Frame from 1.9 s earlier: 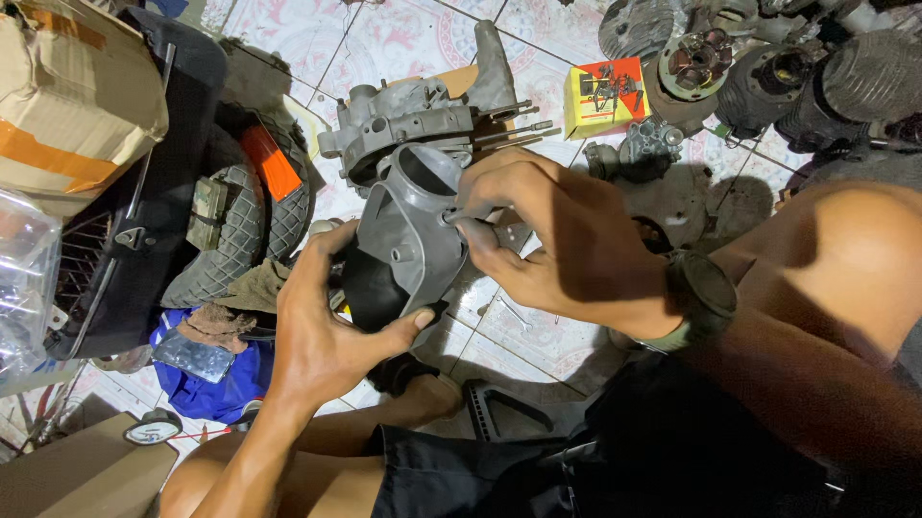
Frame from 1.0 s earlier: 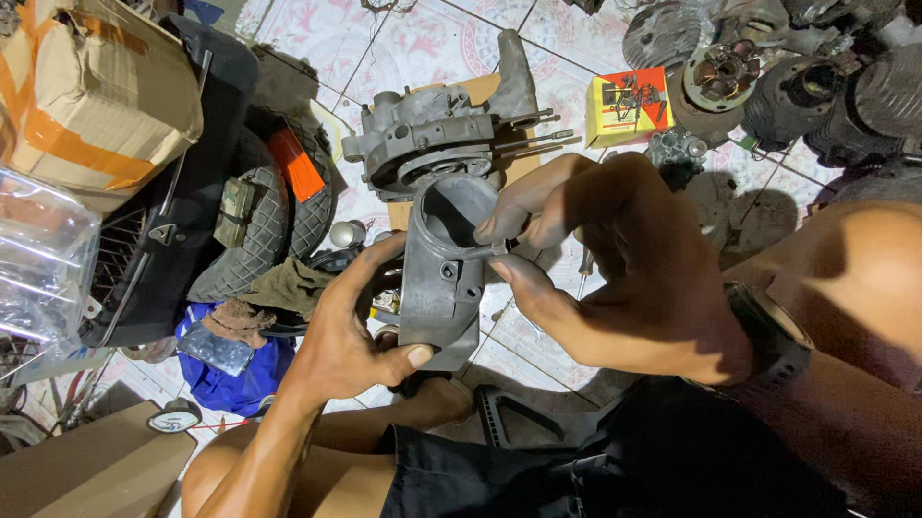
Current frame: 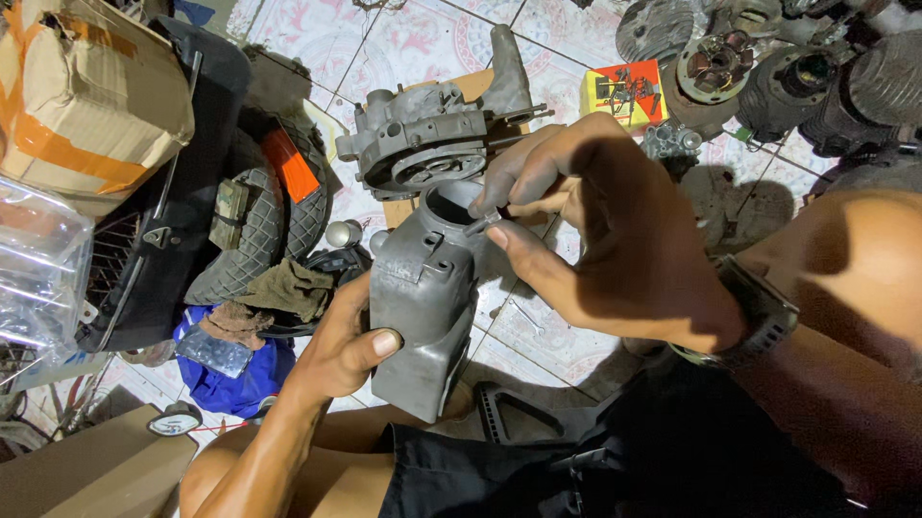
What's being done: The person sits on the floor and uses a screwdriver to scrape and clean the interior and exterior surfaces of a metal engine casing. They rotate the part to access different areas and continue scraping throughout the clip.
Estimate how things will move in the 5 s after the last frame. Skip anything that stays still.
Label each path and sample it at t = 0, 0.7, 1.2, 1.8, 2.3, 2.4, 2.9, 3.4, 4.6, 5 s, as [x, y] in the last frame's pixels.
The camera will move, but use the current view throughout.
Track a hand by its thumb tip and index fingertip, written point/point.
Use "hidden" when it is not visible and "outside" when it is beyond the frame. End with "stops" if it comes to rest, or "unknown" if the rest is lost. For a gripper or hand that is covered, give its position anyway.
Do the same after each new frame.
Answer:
gray metal engine casing with round neck: [425, 299] [425, 318] [426, 327] [441, 323] [460, 324] [469, 331] [463, 327] [466, 327] [459, 326] [456, 327]
small gray piece of sandpaper: [483, 223] [498, 232] [484, 246] [471, 243] [439, 277] [442, 291] hidden hidden hidden hidden
left hand: [393, 341]/[430, 285] [387, 335]/[429, 324] [372, 325]/[433, 298] [381, 318]/[453, 287] [424, 344]/[469, 305] [441, 358]/[476, 305] [458, 372]/[483, 323] [462, 364]/[486, 327] [460, 362]/[481, 330] [457, 365]/[466, 299]
right hand: [493, 243]/[528, 197] [508, 251]/[532, 220] [487, 263]/[486, 244] [468, 256]/[468, 237] [455, 298]/[440, 276] [458, 313]/[444, 287] [438, 359]/[421, 346] [433, 349]/[419, 345] [429, 348]/[422, 336] [422, 346]/[418, 337]

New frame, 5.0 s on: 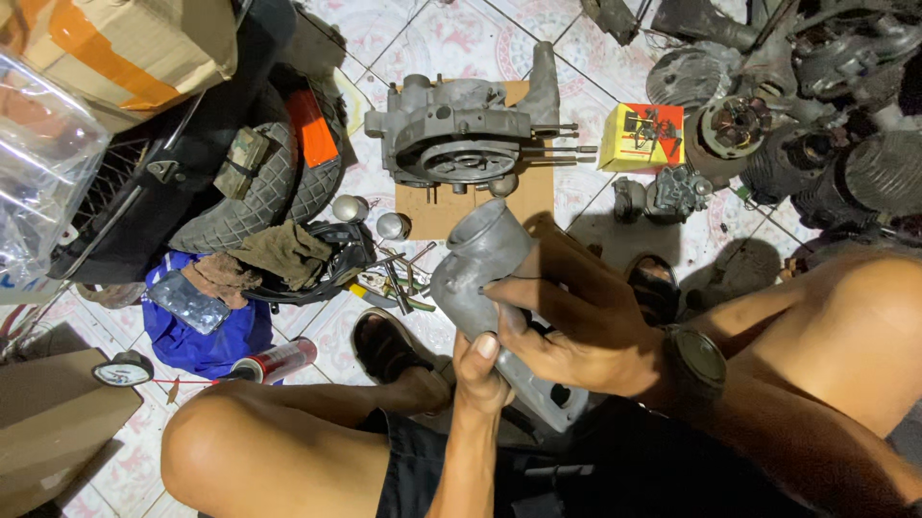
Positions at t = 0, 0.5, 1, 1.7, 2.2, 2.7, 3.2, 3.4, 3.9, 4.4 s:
gray metal engine casing with round neck: [493, 309] [491, 309] [484, 307] [483, 306] [488, 309] [500, 303] [498, 310] [496, 311] [498, 303] [467, 291]
small gray piece of sandpaper: hidden hidden hidden hidden hidden [549, 241] [524, 285] [516, 287] [509, 272] [562, 164]
left hand: [492, 346]/[503, 285] [502, 349]/[505, 283] [488, 345]/[502, 267] [491, 351]/[496, 271] [497, 349]/[500, 277] [506, 348]/[488, 286] [503, 359]/[487, 293] [509, 357]/[494, 290] [525, 339]/[510, 287] [473, 328]/[452, 280]
right hand: [498, 310]/[498, 300] [498, 309]/[498, 296] [498, 306]/[498, 296] [499, 298]/[496, 285] [511, 291]/[511, 279] [571, 248]/[553, 241] [520, 302]/[532, 288] [526, 315]/[519, 286] [524, 292]/[526, 272] [562, 175]/[567, 172]

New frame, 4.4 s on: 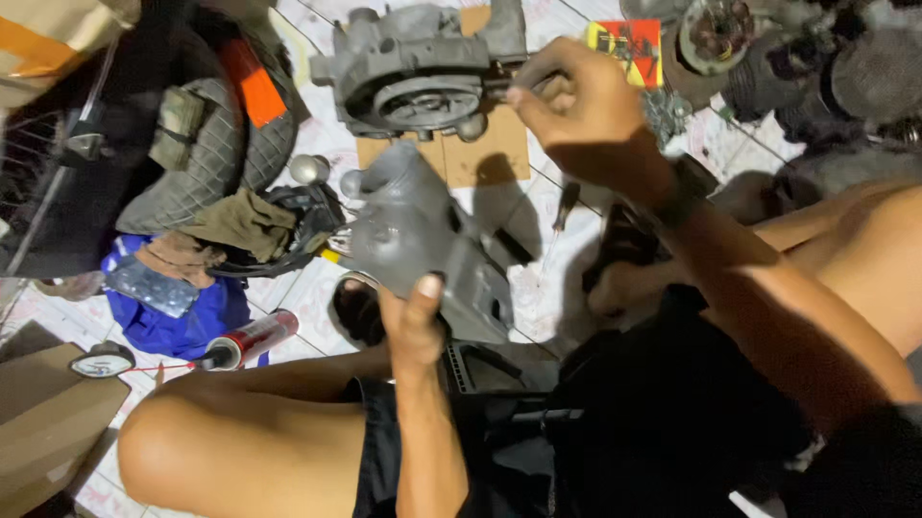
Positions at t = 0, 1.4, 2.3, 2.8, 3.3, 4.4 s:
gray metal engine casing with round neck: [425, 248] [457, 305] [432, 313] stops
screwdriver with black and yellow handle: [566, 204] [639, 80] [634, 272] [629, 286] [630, 257] [632, 222]
left hand: [433, 286]/[409, 236] [443, 356]/[434, 262] [425, 365]/[418, 263] [428, 358]/[423, 275] [435, 359]/[420, 274] [443, 359]/[417, 272]
right hand: [514, 104]/[520, 100] [568, 123]/[586, 110] [479, 313]/[517, 281] [469, 270]/[477, 239] [489, 278]/[468, 265] [478, 255]/[479, 261]

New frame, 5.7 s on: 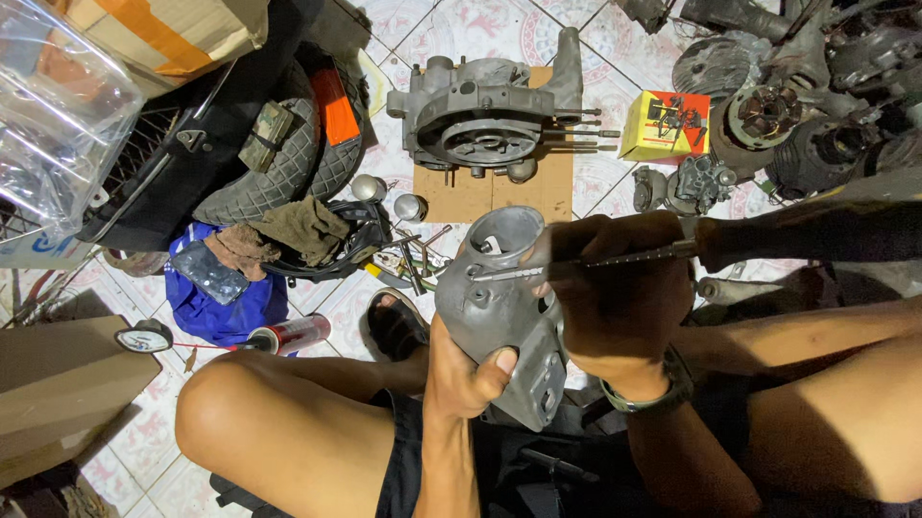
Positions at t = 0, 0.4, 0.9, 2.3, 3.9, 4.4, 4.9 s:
screwdriver with black and yellow handle: [696, 248] [709, 233] [714, 290] [705, 313] [727, 316] [722, 326] [709, 315]
left hand: [515, 356]/[505, 280] [507, 364]/[492, 280] [510, 360]/[499, 285] [523, 352]/[458, 255] [530, 339]/[445, 248] stops
right hand: [548, 273]/[601, 254] [571, 259]/[545, 261] [560, 278]/[596, 294] [548, 266]/[534, 294] [607, 263]/[650, 266] [573, 261]/[581, 272] [561, 268]/[575, 264]

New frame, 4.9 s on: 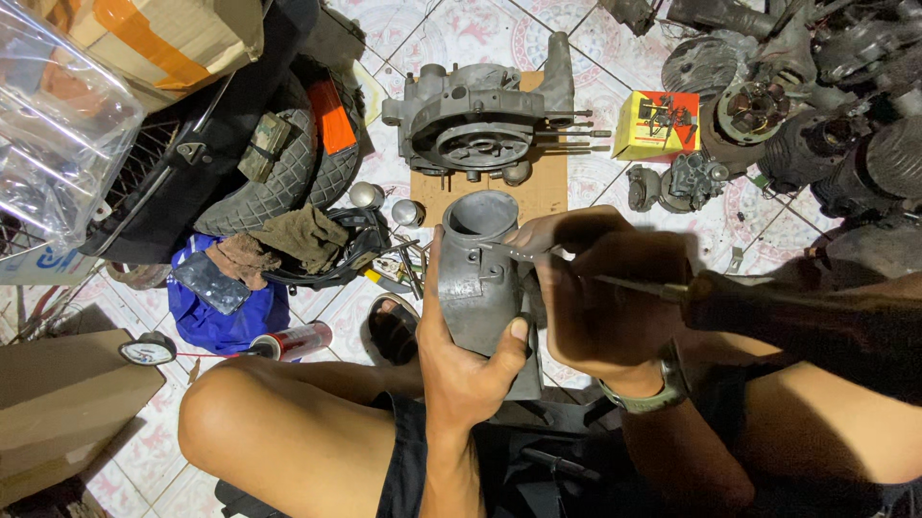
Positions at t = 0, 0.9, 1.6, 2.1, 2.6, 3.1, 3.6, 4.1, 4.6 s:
gray metal engine casing with round neck: [483, 291] [492, 305] [491, 302] [496, 304] [491, 304] [493, 300] [494, 299] [488, 290] [498, 285]
screwdriver with black and yellow handle: [686, 295] [698, 224] [679, 298] [706, 273] [715, 246] [720, 224] [739, 219] [766, 249] [742, 213]
left hand: [519, 327]/[437, 242] [509, 344]/[483, 284] [516, 341]/[481, 273] [517, 345]/[490, 284] [515, 346]/[472, 265] [516, 343]/[463, 258] [523, 350]/[454, 248] [525, 342]/[446, 247] [531, 339]/[452, 249]
right hand: [545, 257]/[559, 252] [583, 243]/[600, 246] [539, 254]/[550, 278] [557, 253]/[594, 269] [565, 251]/[596, 251] [581, 248]/[614, 235] [602, 251]/[631, 235] [607, 252]/[624, 262] [597, 239]/[631, 235]

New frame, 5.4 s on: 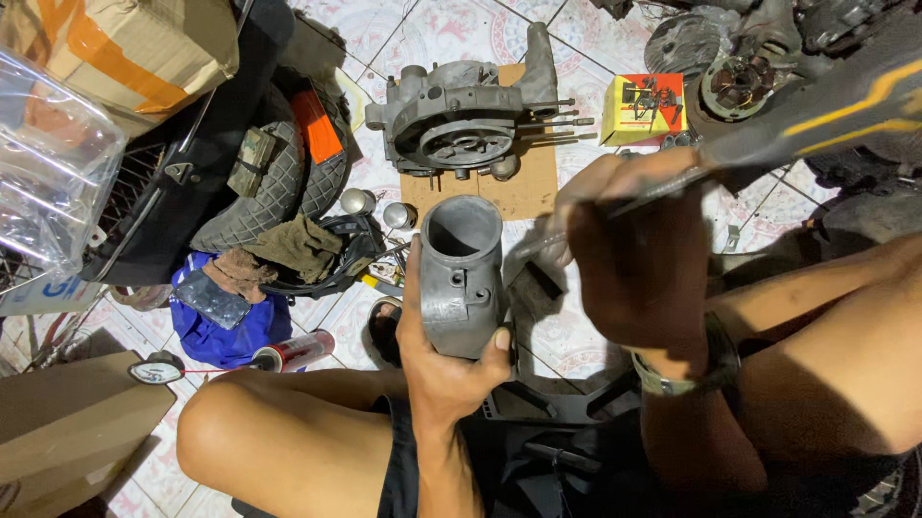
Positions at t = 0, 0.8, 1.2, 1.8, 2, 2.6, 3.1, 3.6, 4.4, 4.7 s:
gray metal engine casing with round neck: [462, 286] [468, 286] [463, 288] [462, 295] [458, 290] [474, 303] [488, 310] [486, 306] [489, 310] [497, 314]
screwdriver with black and yellow handle: [709, 165] [682, 173] [695, 166] [690, 156] [700, 178] [747, 159] [720, 184] [706, 241] [730, 212] [738, 193]
left hand: [502, 335]/[416, 249] [510, 336]/[421, 254] [507, 340]/[414, 255] [513, 346]/[411, 261] [511, 344]/[409, 265] [492, 355]/[446, 267] [483, 357]/[467, 286] [486, 348]/[459, 284] [483, 350]/[468, 285] [480, 354]/[476, 288]
right hand: [573, 211]/[603, 221] [540, 233]/[592, 217] [578, 224]/[608, 212] [579, 228]/[602, 213] [573, 249]/[600, 225] [624, 210]/[654, 196] [557, 241]/[612, 220] [525, 239]/[516, 252] [568, 241]/[622, 225] [569, 212]/[627, 216]

